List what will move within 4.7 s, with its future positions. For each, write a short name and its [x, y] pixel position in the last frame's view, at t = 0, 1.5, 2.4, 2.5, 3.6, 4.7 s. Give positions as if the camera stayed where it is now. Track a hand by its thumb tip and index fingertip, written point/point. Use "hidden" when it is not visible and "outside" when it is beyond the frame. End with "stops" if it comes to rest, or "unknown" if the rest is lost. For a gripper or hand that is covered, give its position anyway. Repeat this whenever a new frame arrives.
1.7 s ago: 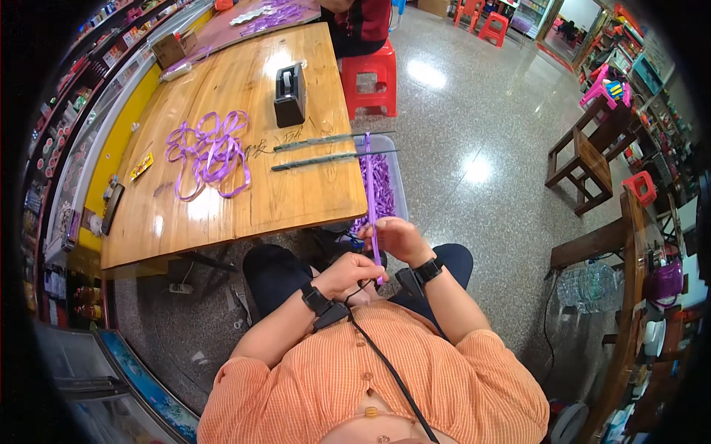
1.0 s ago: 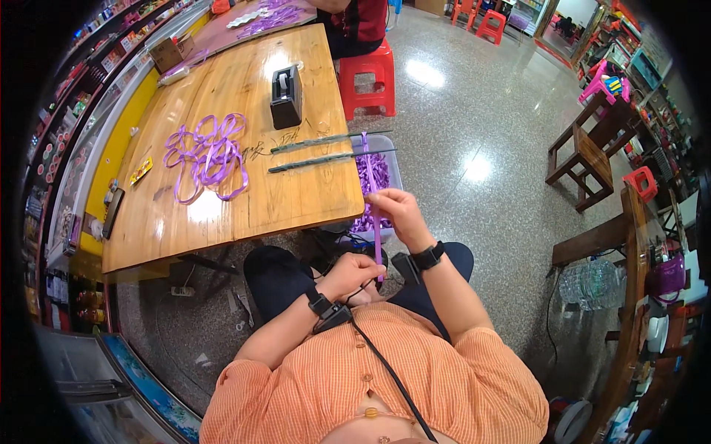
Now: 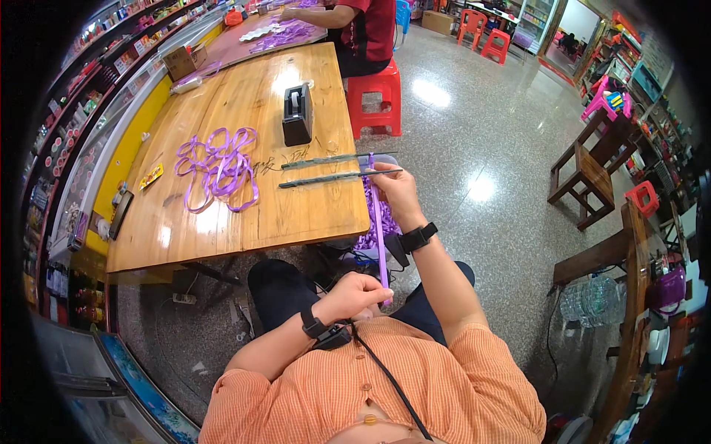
purple ribbon: [379, 225] [381, 226] [384, 180] [379, 139] [374, 178] [377, 199]
left hand: [390, 295]/[387, 301] [395, 300]/[392, 304] [368, 213]/[381, 211] [337, 145]/[347, 126] [368, 157]/[366, 157] [368, 155]/[365, 154]
right hand: [373, 173]/[371, 168] [373, 183]/[370, 190] [393, 176]/[378, 164] [389, 121]/[378, 114] [373, 199]/[373, 207] [381, 248]/[375, 245]

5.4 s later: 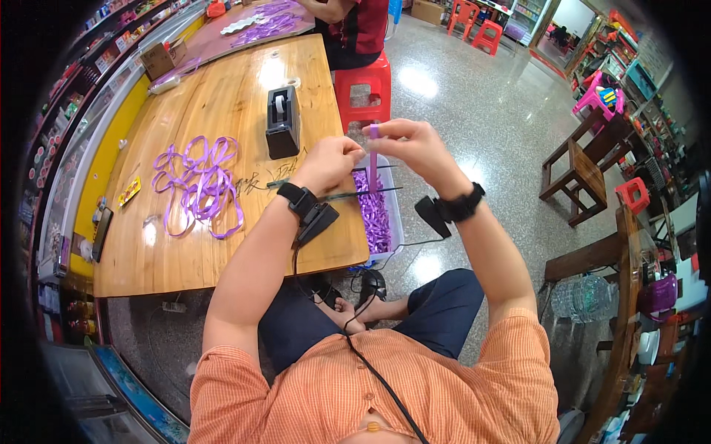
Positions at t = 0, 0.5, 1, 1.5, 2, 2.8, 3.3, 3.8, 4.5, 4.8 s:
purple ribbon: [373, 164] [367, 165] [372, 182] [369, 181] [371, 180] [379, 190] [378, 190] [375, 187] stops
piece of clear tape: hidden hidden hidden hidden hidden [282, 109] [279, 111] [293, 156] [369, 173] [371, 174]
left hand: [361, 156]/[357, 158] [359, 145]/[354, 147] [365, 170]/[362, 169] [365, 169]/[361, 169] [368, 189]/[361, 203] [377, 196]/[377, 206] [381, 195]/[379, 211] [380, 200]/[377, 218] [375, 204]/[372, 209] [374, 203]/[372, 208]
right hand: [372, 149]/[367, 137] [361, 150]/[359, 144] [379, 165]/[371, 164] [371, 196]/[364, 198] [371, 198]/[369, 206] [289, 117]/[296, 123] [284, 111]/[288, 116] [293, 149]/[299, 153] [375, 175]/[379, 176] [374, 178]/[381, 173]

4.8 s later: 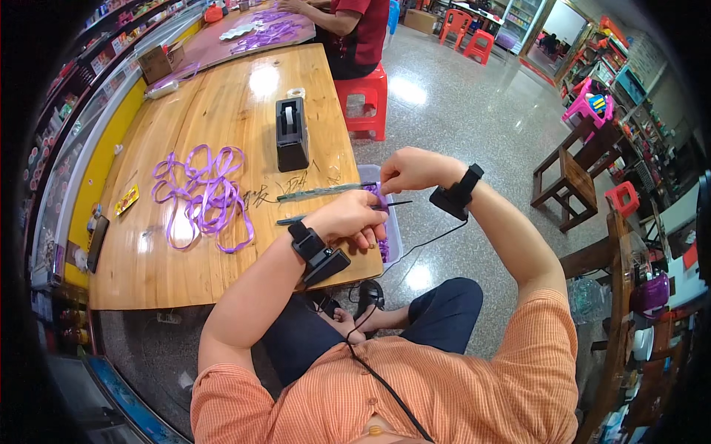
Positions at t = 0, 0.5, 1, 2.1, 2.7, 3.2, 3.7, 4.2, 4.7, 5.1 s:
right hand: [384, 192]/[389, 187] [387, 188]/[391, 185] [386, 190]/[390, 180] [410, 179]/[404, 177] [382, 196]/[374, 197] [376, 194]/[362, 195] [397, 175]/[373, 190] [387, 185]/[384, 190] [381, 192]/[376, 196] [384, 188]/[372, 190]

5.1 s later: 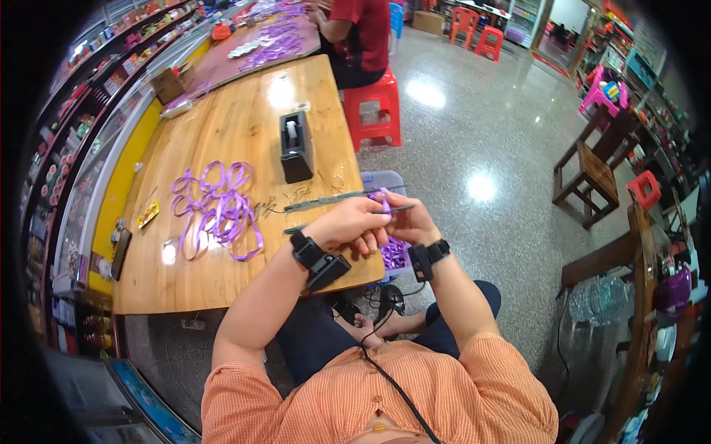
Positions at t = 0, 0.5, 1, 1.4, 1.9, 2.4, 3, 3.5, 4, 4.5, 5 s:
purple ribbon: hidden hidden hidden hidden hidden hidden [334, 249] [343, 251] [350, 253] [383, 246] [426, 215]
left hand: [388, 218]/[391, 223] [376, 185]/[381, 183] [390, 209]/[393, 198] [368, 222]/[365, 218] [298, 206]/[297, 201] [219, 181]/[215, 184] [337, 217]/[340, 213] [262, 241]/[260, 226] [250, 217]/[251, 205] [314, 222]/[311, 223] [410, 222]/[409, 216]
right hand: [392, 192]/[380, 195] [406, 211]/[408, 207] [364, 223]/[361, 215] [337, 252]/[337, 247] [322, 287]/[313, 278] [345, 263]/[341, 259] [351, 248]/[347, 227] [410, 228]/[398, 220] [438, 230]/[429, 217] [461, 233]/[456, 218] [430, 201]/[426, 192]

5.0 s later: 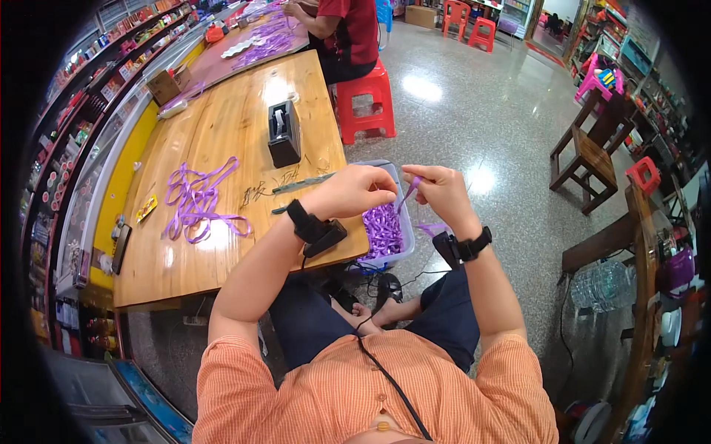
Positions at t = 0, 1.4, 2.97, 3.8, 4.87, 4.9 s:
purple ribbon: [409, 192] [378, 209] [377, 234] [374, 233] [355, 347] [362, 348]
left hand: [391, 198]/[391, 193] [364, 182]/[371, 164] [378, 283]/[375, 274] [389, 295]/[387, 290] [350, 317]/[352, 322] [350, 320]/[351, 327]
right hand: [413, 179]/[409, 171] [377, 250]/[368, 250] [381, 290]/[373, 297] [395, 229]/[392, 221] [359, 331]/[361, 325] [359, 331]/[362, 326]

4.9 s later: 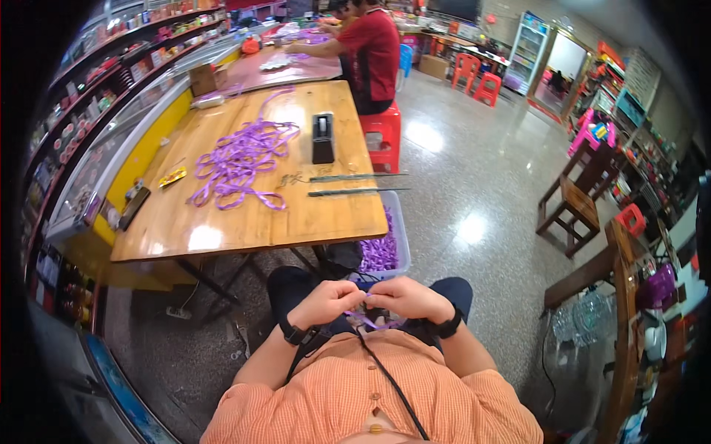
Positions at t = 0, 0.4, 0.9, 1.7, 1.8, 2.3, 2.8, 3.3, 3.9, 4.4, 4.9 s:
purple ribbon: [369, 322] [350, 327] [366, 324] [375, 294] [373, 293] [333, 279] [340, 274] [335, 272] [305, 277] [355, 292] [320, 282]
left hand: [362, 294]/[360, 303] [368, 293]/[365, 308] [363, 276]/[361, 297] [366, 296]/[368, 309] [364, 294]/[369, 307] [260, 257]/[276, 272] [182, 264]/[187, 269] [169, 265]/[176, 267] [178, 265]/[189, 269] [347, 292]/[352, 303] [204, 257]/[212, 263]
right hand: [370, 302]/[371, 303] [373, 288]/[379, 306] [382, 278]/[384, 298] [363, 302]/[352, 288] [363, 300]/[348, 292] [389, 288]/[384, 300] [476, 261]/[472, 272] [471, 239]/[465, 242] [458, 239]/[460, 229] [351, 299]/[342, 300] [422, 293]/[416, 303]

